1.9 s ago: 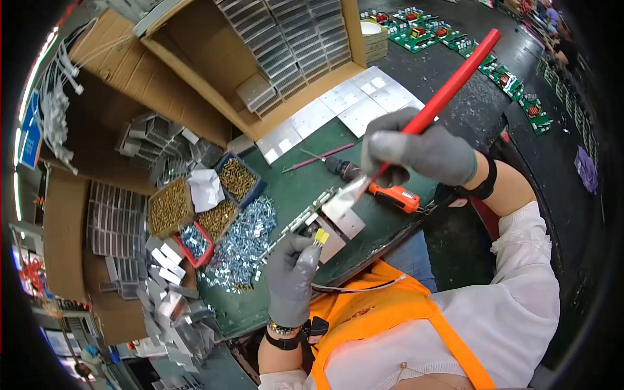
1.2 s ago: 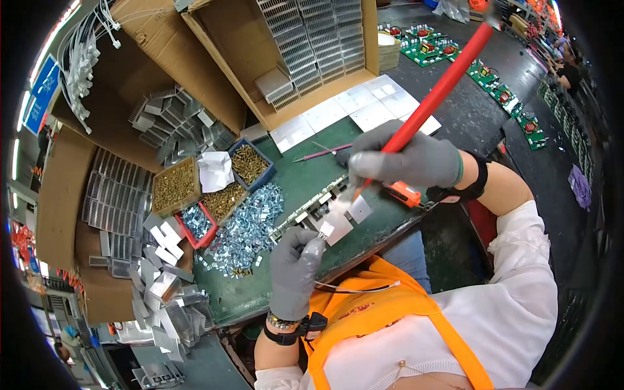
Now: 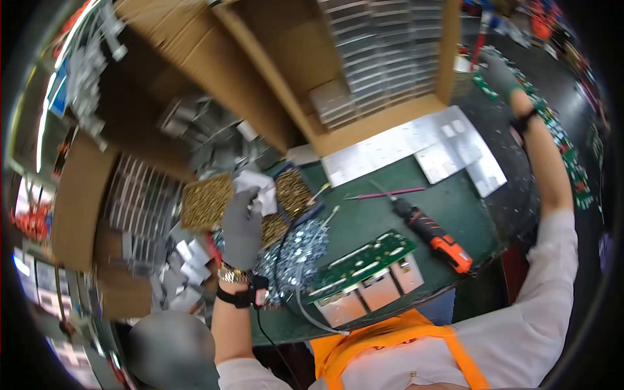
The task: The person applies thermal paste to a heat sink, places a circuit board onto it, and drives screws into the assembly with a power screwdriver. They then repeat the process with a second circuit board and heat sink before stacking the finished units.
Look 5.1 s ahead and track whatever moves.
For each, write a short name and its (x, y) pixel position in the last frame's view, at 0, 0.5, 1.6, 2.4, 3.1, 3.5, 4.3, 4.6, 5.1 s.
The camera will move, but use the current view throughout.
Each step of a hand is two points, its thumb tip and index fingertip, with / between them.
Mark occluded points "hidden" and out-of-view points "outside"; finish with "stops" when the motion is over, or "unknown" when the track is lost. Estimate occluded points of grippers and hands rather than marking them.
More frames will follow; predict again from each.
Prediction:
red-handled brush: (480, 44) (483, 69) stops
orange and black power screwdriver: (436, 237) (435, 240) outside (480, 336) (474, 348) (475, 367) (468, 365) (470, 357) (455, 350)
black and white sensor cable: (297, 297) (294, 316) stops
brass screw: hidden hidden (328, 355) (320, 351) (314, 373) outside outside outside (301, 379)
left hand: (257, 204)/(257, 193) (223, 205)/(221, 194) (316, 356)/(325, 344) (226, 257)/(223, 248) (225, 246)/(224, 239) (285, 336)/(285, 330) (309, 376)/(306, 361) (312, 359)/(309, 350) (310, 350)/(308, 339)
right hand: (480, 67)/(477, 59) (435, 241)/(419, 246) outside outside/(519, 326) outside/(500, 340) outside/(514, 386) outside/(489, 388) outside/(489, 363) outside/(467, 364)

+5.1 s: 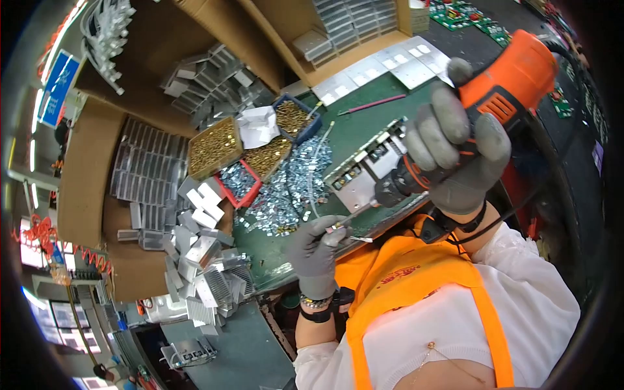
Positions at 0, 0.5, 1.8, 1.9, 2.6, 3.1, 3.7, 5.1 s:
orange and black power screwdriver: (466, 122) (470, 100) (469, 144) (467, 149) (438, 207) (412, 218) (393, 244) (375, 225)
black and white sensor cable: (312, 195) (312, 195) (278, 232) (278, 233) (278, 239) (277, 244) (274, 245) (279, 255)
brass screw: (336, 226) (347, 183) (352, 188) (351, 189) (346, 196) (340, 199) (335, 201) (324, 209)
left hand: (338, 230)/(332, 220) (293, 171)/(281, 146) (336, 207)/(333, 204) (339, 206)/(335, 203) (338, 205)/(333, 205) (339, 204)/(334, 203) (339, 202)/(331, 198) (342, 197)/(331, 200)
right hand: (500, 123)/(456, 58) (496, 82)/(464, 47) (453, 200)/(416, 119) (443, 208)/(405, 135) (400, 251)/(363, 192) (388, 271)/(341, 186) (391, 295)/(312, 193) (358, 259)/(330, 161)

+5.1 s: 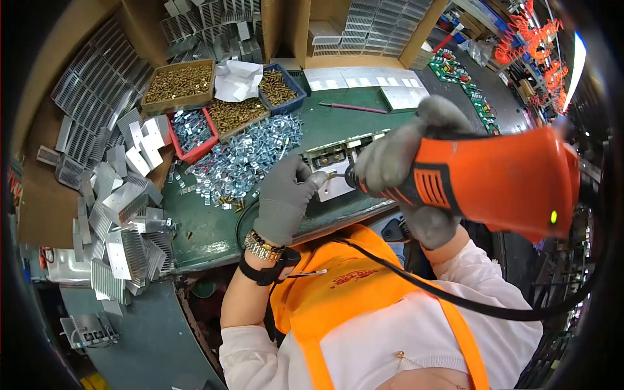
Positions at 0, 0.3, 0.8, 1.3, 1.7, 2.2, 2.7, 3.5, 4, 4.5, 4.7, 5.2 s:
orange and black power screwdriver: (463, 178) (463, 200) (463, 201) (467, 201) (465, 192) (466, 199) (429, 121) (470, 142) (510, 152) (502, 136) (499, 132) (491, 141)
black and white sensor cable: (240, 224) (238, 227) (240, 228) (246, 236) (252, 244) (258, 254) (319, 214) stops
brass screw: hidden hidden hidden hidden hidden hidden hidden hidden hidden (320, 158) (319, 179) (346, 177)
left hand: (322, 178)/(307, 179) (321, 177)/(306, 179) (321, 178)/(307, 178) (323, 178)/(307, 179) (323, 177)/(306, 180) (324, 177)/(307, 180) (301, 141)/(286, 159) (209, 115)/(210, 106) (191, 81)/(186, 78) (311, 151)/(309, 141) (328, 182)/(323, 163) (315, 195)/(313, 188)
right hand: (430, 217)/(419, 111) (420, 235)/(428, 154) (415, 238)/(428, 152) (409, 227)/(414, 149) (399, 214)/(392, 137) (412, 233)/(382, 161) (419, 126)/(414, 124) (453, 153)/(448, 125) (505, 172)/(492, 116) (546, 160)/(540, 98) (533, 165)/(528, 92) (533, 178)/(515, 87)

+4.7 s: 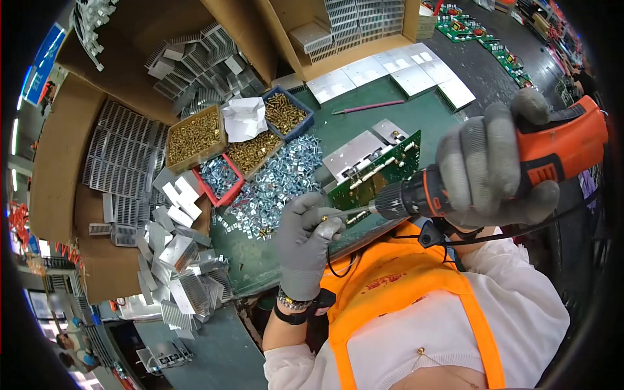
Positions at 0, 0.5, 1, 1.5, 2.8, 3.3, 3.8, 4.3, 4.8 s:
orange and black power screwdriver: (497, 166) (486, 179) (487, 142) (500, 149) (474, 230) (468, 183) (460, 196) (498, 195) (527, 114)
black and white sensor cable: (331, 268) (331, 268) (331, 268) (331, 268) (331, 268) (331, 268) (314, 310) outside (230, 292)
brass screw: (326, 217) (342, 223) (342, 198) (348, 203) (301, 204) (350, 194) hidden hidden hidden
left hand: (334, 219)/(327, 199) (328, 230)/(326, 222) (235, 189)/(232, 180) (227, 174)/(225, 174) (286, 237)/(284, 223) (298, 290)/(303, 291) (298, 273)/(303, 278) (204, 328)/(206, 322) (289, 211)/(285, 203)
right hand: (548, 208)/(539, 87) (550, 218)/(516, 87) (540, 140)/(492, 62) (551, 160)/(511, 71) (523, 276)/(542, 143) (528, 185)/(508, 136) (562, 177)/(519, 180) (562, 176)/(523, 144) (578, 104)/(530, 47)

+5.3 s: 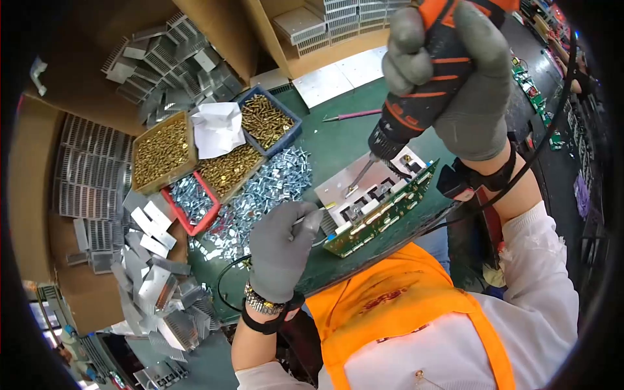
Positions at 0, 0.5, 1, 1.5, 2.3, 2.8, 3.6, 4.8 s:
orange and black power screwdriver: (434, 68) (374, 63) (330, 72) (282, 82) (279, 85) (543, 38) (503, 122) (503, 122)
green circuit board with heat sinks: (375, 205) (375, 205) (375, 205) (375, 205) (375, 205) (375, 205) (411, 192) outside
black and white sensor cable: (220, 283) (220, 272) (223, 281) (224, 284) (228, 286) (288, 241) outside outside
left hand: (316, 217)/(313, 213) (326, 215)/(318, 213) (325, 213)/(318, 211) (324, 214)/(320, 212) (326, 214)/(321, 206) (300, 260)/(293, 244) (411, 259)/(386, 233) outside
right hand: outside outside outside/(274, 3) (207, 76)/(224, 84) (205, 74)/(225, 90) (527, 36)/(522, 10) (455, 209)/(458, 165) (314, 352)/(274, 334)

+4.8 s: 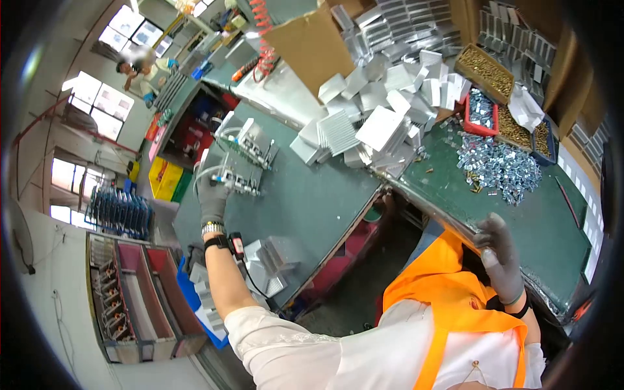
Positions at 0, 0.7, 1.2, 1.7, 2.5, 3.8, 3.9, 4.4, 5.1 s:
green circuit board with heat sinks: (230, 177) (236, 176) (239, 166) (240, 146) hidden (242, 145) stops
left hand: (231, 184)/(219, 171) (252, 182)/(245, 179) (255, 176)/(236, 172) (255, 156)/(250, 156) (522, 265)/(527, 249) (514, 263)/(517, 257) (514, 265)/(518, 257) (514, 263)/(517, 256) (518, 259)/(518, 253)
right hand: (483, 258)/(489, 217) (486, 243)/(487, 222) (488, 234)/(487, 222) (488, 237)/(486, 226) (546, 297)/(551, 286) (557, 281)/(561, 274) stops

